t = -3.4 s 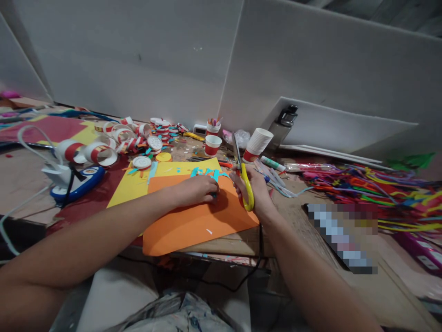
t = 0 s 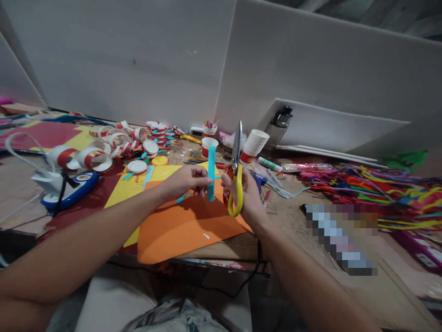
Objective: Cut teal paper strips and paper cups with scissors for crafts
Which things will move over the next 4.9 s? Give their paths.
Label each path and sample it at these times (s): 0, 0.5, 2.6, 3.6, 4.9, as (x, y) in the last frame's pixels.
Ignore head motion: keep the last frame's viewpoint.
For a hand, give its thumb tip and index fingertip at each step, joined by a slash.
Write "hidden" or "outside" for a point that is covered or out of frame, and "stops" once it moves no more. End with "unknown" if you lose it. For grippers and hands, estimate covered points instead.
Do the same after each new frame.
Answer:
scissors with yellow and red handles: (235, 170) (219, 184) hidden hidden (217, 188)
long teal paper strip: (211, 173) (182, 143) (187, 146) (187, 150) (192, 154)
left hand: (216, 181)/(206, 185) (189, 147)/(184, 149) (195, 150)/(188, 156) stops
right hand: (222, 174)/(226, 168) (209, 187)/(216, 192) unknown

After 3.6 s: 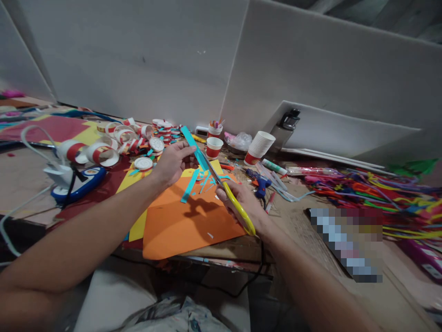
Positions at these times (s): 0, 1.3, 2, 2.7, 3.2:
long teal paper strip: (195, 148) (199, 154) (203, 158) (203, 160) (207, 165)
left hand: (199, 147)/(194, 151) (200, 148)/(195, 152) (204, 154)/(199, 156) (202, 151)/(196, 154) (205, 154)/(201, 157)

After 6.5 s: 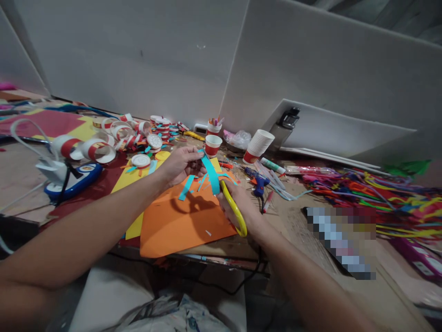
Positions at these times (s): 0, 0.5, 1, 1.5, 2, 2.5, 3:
scissors with yellow and red handles: (222, 185) (222, 185) (229, 179) (237, 173) (239, 176) (226, 181) (223, 183)
long teal paper strip: (211, 171) (210, 170) (209, 172) (208, 173) (212, 162) (194, 148) (191, 145)
left hand: (206, 154)/(201, 158) (206, 155)/(199, 158) (203, 155)/(198, 157) (201, 150)/(196, 154) (218, 170)/(210, 173) (198, 150)/(195, 153) (197, 147)/(193, 152)

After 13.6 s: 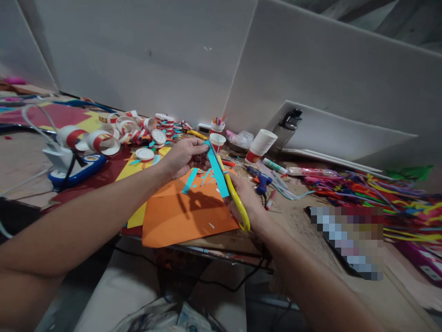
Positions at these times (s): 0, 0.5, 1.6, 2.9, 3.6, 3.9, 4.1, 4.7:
scissors with yellow and red handles: (227, 178) (228, 178) (238, 172) (242, 162) (248, 166) (242, 168) (227, 178) (227, 188)
long teal paper strip: (217, 171) (215, 168) (215, 150) (218, 159) (211, 154) (207, 152) (202, 147) (197, 146)
left hand: (213, 147)/(206, 151) (209, 146)/(204, 149) (221, 164)/(217, 165) (226, 162)/(222, 164) (223, 162)/(216, 160) (216, 153)/(208, 157) (208, 149)/(202, 153) (203, 149)/(198, 150)
right hand: (224, 194)/(221, 191) (222, 176)/(223, 185) (224, 172)/(224, 178) (228, 174)/(236, 158) (228, 173)/(239, 162) (228, 169)/(232, 166) (228, 184)/(231, 176) (229, 194)/(232, 190)

